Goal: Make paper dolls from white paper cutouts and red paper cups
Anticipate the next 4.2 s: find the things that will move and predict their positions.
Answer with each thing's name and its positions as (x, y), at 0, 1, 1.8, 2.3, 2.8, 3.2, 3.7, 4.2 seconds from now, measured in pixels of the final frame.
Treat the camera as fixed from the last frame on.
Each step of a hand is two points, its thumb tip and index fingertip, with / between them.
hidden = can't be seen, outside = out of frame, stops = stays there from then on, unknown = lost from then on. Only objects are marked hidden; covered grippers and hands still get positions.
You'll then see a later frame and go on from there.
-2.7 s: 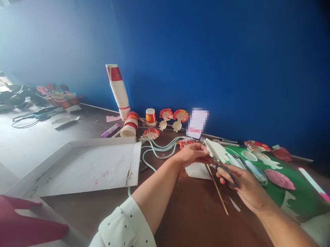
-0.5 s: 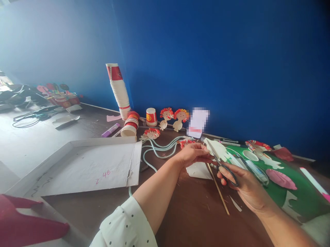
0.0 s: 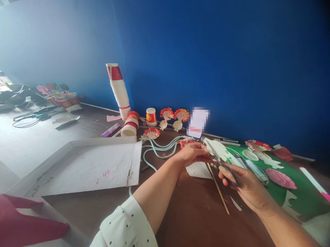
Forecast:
black-handled scissors: (221, 165) (221, 165) (219, 169) (245, 154) (241, 159) (242, 159) (241, 159) (239, 160)
white paper doll cutout: (217, 149) (217, 149) (208, 142) (213, 150) (224, 160) stops
left hand: (213, 150)/(206, 152) (213, 150)/(206, 152) (207, 142)/(200, 145) (209, 147)/(203, 147) (222, 158)/(214, 155) (222, 162)/(216, 160) (217, 160)/(219, 159) (222, 161)/(219, 160)
right hand: (220, 167)/(217, 171) (221, 169)/(225, 178) (215, 175)/(210, 168) (233, 160)/(236, 152) (231, 162)/(233, 155) (231, 163)/(233, 156) (230, 162)/(234, 156) (228, 161)/(234, 157)

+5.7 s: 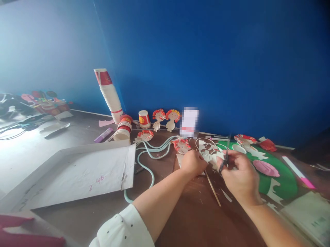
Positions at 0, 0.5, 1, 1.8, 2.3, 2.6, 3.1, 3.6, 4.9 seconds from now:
black-handled scissors: (226, 156) (239, 152) (237, 152) (228, 154) (228, 154) (230, 152) (239, 158) (247, 164) hidden
white paper doll cutout: (217, 161) (220, 160) (219, 160) (216, 163) (215, 154) (212, 151) (208, 149) (206, 148) (198, 142)
left hand: (205, 163)/(205, 164) (209, 158)/(207, 159) (213, 151)/(208, 154) (217, 159)/(210, 160) (215, 155)/(211, 154) (213, 154)/(205, 153) (208, 150)/(202, 150) (206, 148)/(200, 148) (195, 145)/(193, 144)
right hand: (218, 158)/(223, 152) (224, 155)/(232, 149) (222, 156)/(231, 149) (217, 158)/(222, 150) (217, 158)/(222, 151) (219, 157)/(223, 150) (237, 163)/(239, 157) (247, 167)/(253, 169) unknown

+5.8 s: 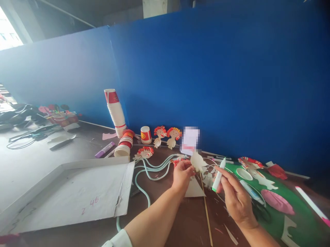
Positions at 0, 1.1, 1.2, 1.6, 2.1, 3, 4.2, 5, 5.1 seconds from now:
white paper doll cutout: (198, 163) (208, 169) (208, 168) (208, 170) (203, 166) (200, 165) (193, 227) (192, 221) (191, 221)
white marker with green end: (219, 175) (221, 183) (220, 183) (220, 183) (220, 180) (224, 185) (233, 234) (219, 228) (217, 225)
left hand: (197, 166)/(193, 164) (207, 175)/(200, 168) (207, 175)/(200, 169) (207, 175)/(200, 169) (203, 170)/(196, 166) (200, 167)/(193, 167) (188, 243)/(190, 241) outside/(195, 240) outside/(195, 241)
right hand: (223, 179)/(216, 168) (212, 177)/(215, 174) (213, 178)/(215, 174) (213, 178)/(216, 174) (213, 177)/(216, 174) (216, 180)/(217, 175) (221, 233)/(213, 216) (205, 222)/(205, 216) (203, 221)/(204, 216)

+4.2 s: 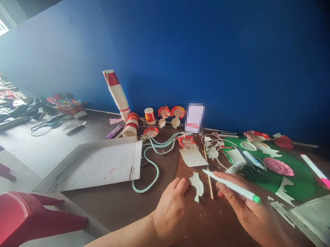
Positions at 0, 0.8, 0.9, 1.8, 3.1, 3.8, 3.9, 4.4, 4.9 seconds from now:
white marker with green end: (232, 186) (220, 184) (218, 182) (211, 183) stops
left hand: (192, 195)/(194, 195) (197, 202)/(198, 195) (197, 203)/(199, 196) (200, 207)/(199, 194) (202, 209)/(200, 195) stops
right hand: (221, 186)/(214, 175) (208, 181)/(208, 177) (206, 179)/(206, 177) (200, 180)/(201, 180) (198, 181)/(200, 181) stops

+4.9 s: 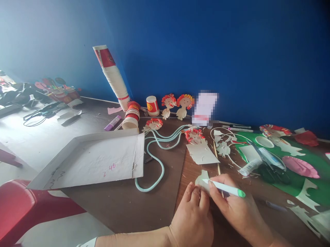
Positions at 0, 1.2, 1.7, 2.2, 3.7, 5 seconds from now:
left hand: (213, 212)/(210, 194) (214, 214)/(209, 196) (213, 213)/(209, 195) (212, 212)/(208, 196) (212, 221)/(209, 204) (213, 217)/(209, 202)

